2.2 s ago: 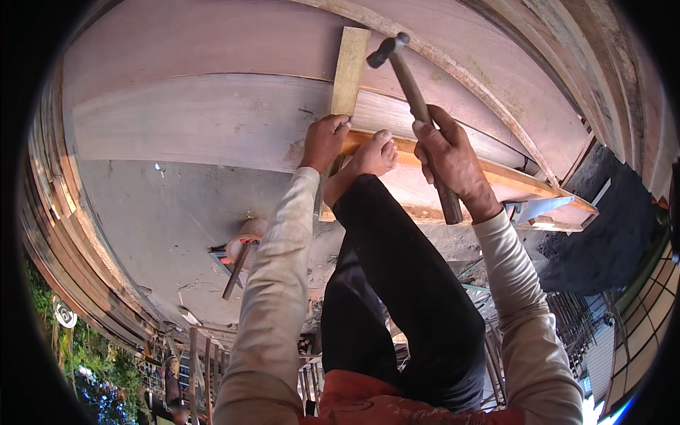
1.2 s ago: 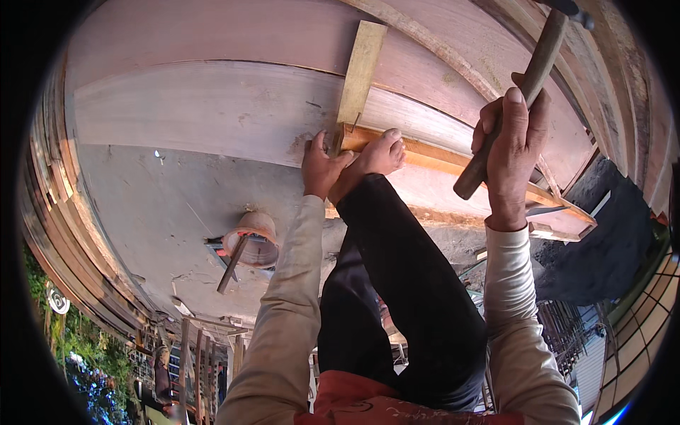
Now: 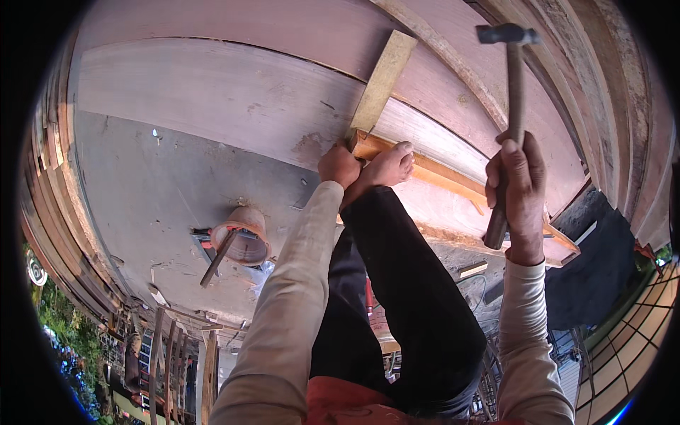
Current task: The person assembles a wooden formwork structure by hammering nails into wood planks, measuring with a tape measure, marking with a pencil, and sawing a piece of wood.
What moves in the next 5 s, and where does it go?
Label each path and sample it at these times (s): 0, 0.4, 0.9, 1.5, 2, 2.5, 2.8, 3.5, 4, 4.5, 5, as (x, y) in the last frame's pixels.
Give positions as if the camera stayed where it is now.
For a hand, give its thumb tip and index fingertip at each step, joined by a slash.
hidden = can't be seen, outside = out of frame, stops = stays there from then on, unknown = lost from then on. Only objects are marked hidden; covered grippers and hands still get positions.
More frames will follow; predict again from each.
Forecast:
ball-peen hammer with wooden handle: (515, 127) (504, 121) (449, 168) (382, 160) (403, 150) (424, 162) (563, 127) (441, 142) (562, 104) (560, 145) (414, 180)
left hand: (361, 158)/(347, 144) (364, 157)/(348, 145) (368, 158)/(349, 143) (374, 160)/(360, 148) (374, 158)/(359, 144) (370, 163)/(355, 136) (367, 164)/(350, 142) (365, 169)/(349, 146) (362, 168)/(347, 148) (366, 163)/(351, 142) (368, 163)/(352, 145)
right hand: (510, 141)/(501, 149) (499, 141)/(497, 153) (445, 187)/(453, 192) (396, 175)/(394, 159) (406, 167)/(408, 154) (426, 166)/(428, 166) (535, 129)/(525, 121) (445, 160)/(449, 166) (511, 126)/(503, 141) (491, 143)/(482, 158) (433, 182)/(436, 192)

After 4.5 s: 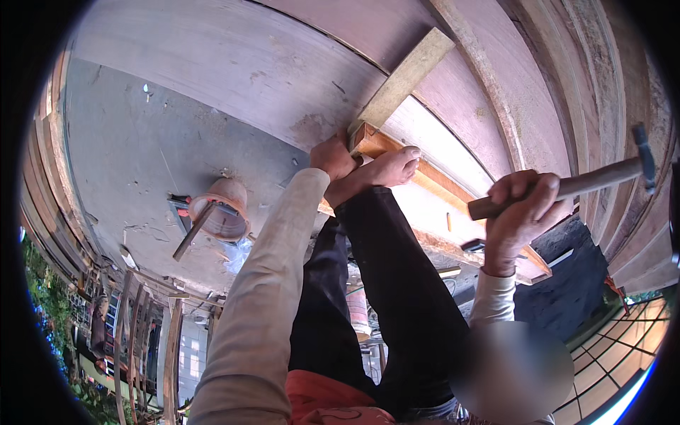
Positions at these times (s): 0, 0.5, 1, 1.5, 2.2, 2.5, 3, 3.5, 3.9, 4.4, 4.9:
ball-peen hammer with wooden handle: (568, 188) (410, 187) (439, 165) (542, 136) (472, 141) (439, 186) (414, 285) (358, 301) (301, 300) (260, 309) (235, 309)
steel nail: hidden hidden hidden hidden hidden hidden hidden hidden hidden (290, 233) (322, 238)
left hand: (357, 157)/(344, 131) (359, 157)/(345, 135) (354, 162)/(341, 137) (353, 162)/(342, 138) (356, 161)/(343, 131) (355, 156)/(337, 128) (270, 189)/(262, 181) (203, 243)/(203, 232) (155, 202)/(162, 194) (274, 220)/(288, 205) (311, 224)/(316, 217)
right hand: (502, 170)/(488, 182) (430, 193)/(429, 202) (443, 188)/(446, 197) (500, 151)/(490, 168) (438, 167)/(439, 178) (436, 213)/(436, 220) (394, 301)/(392, 304) (346, 306)/(342, 308) (296, 303)/(292, 301) (256, 309)/(253, 306) (229, 317)/(231, 303)

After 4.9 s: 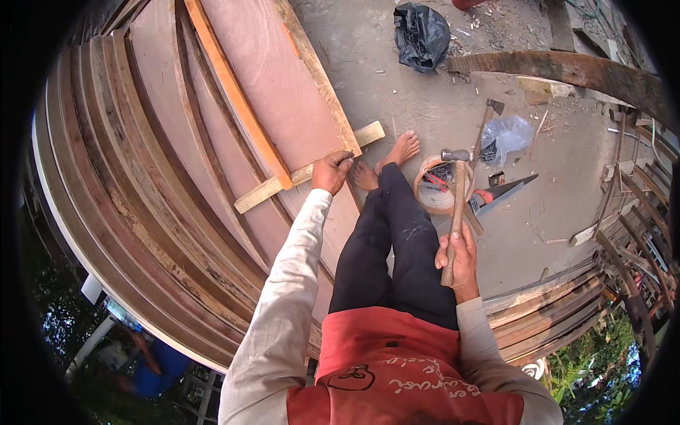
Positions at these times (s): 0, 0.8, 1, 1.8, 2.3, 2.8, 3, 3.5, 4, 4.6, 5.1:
ball-peen hammer with wooden handle: (457, 216) (392, 201) (386, 194) (398, 170) (397, 174) (361, 205) (356, 206) (353, 198) (345, 192) (349, 195) (413, 184)
steel nail: (344, 158) (362, 136) (363, 137) (359, 140) (359, 139) (364, 143) stops
left hand: (351, 162)/(349, 155) (358, 140)/(357, 137) (359, 141)/(357, 137) (357, 142)/(357, 139) (358, 143)/(357, 136) (327, 167)/(352, 133) (332, 165)/(339, 133) (325, 161)/(321, 144) (322, 161)/(317, 146) stops
right hand: (456, 230)/(452, 218) (390, 201)/(385, 198) (384, 191)/(379, 189) (401, 164)/(396, 166) (396, 172)/(391, 170) (364, 195)/(359, 197) (357, 193)/(352, 196) (359, 184)/(353, 187) (352, 180)/(345, 182) (354, 182)/(346, 185) (410, 177)/(406, 177)

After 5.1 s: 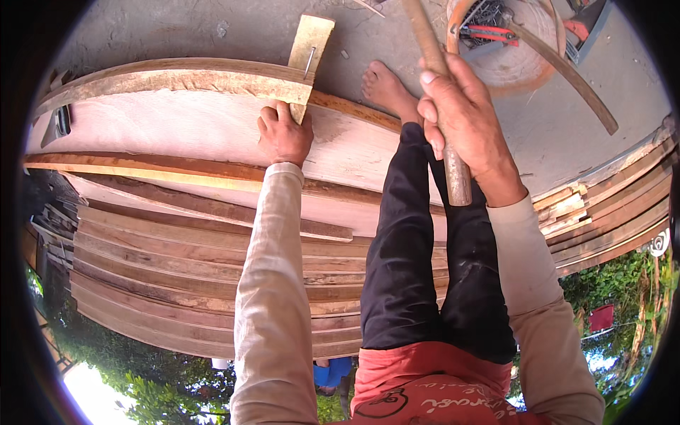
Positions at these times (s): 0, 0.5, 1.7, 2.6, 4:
ball-peen hammer with wooden handle: (443, 85) (487, 34) (534, 3) (440, 39) (388, 76)
left hand: (307, 114)/(284, 107) (309, 117)/(286, 106) (314, 115)/(294, 105) (314, 115)/(296, 104) (313, 111)/(295, 98)
right hand: (424, 75)/(418, 75) (465, 16)/(450, 22) outside outside/(454, 16) (394, 74)/(397, 92)

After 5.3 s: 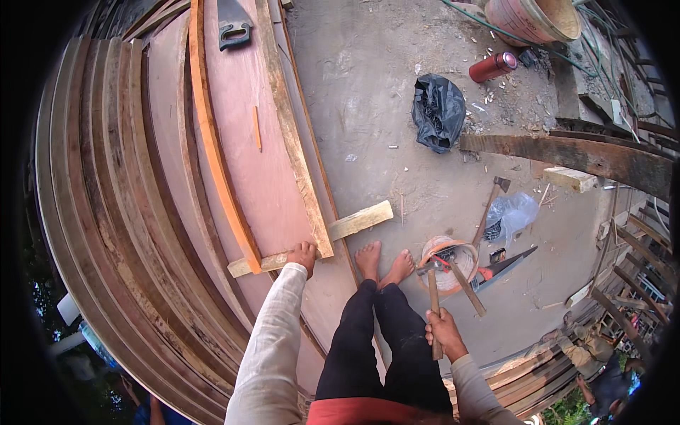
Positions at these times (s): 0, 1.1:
ball-peen hammer with wooden handle: (435, 306) (429, 212)
left hand: (310, 263)/(312, 247) (320, 285)/(323, 287)
right hand: (428, 312)/(431, 317) (418, 219)/(424, 224)

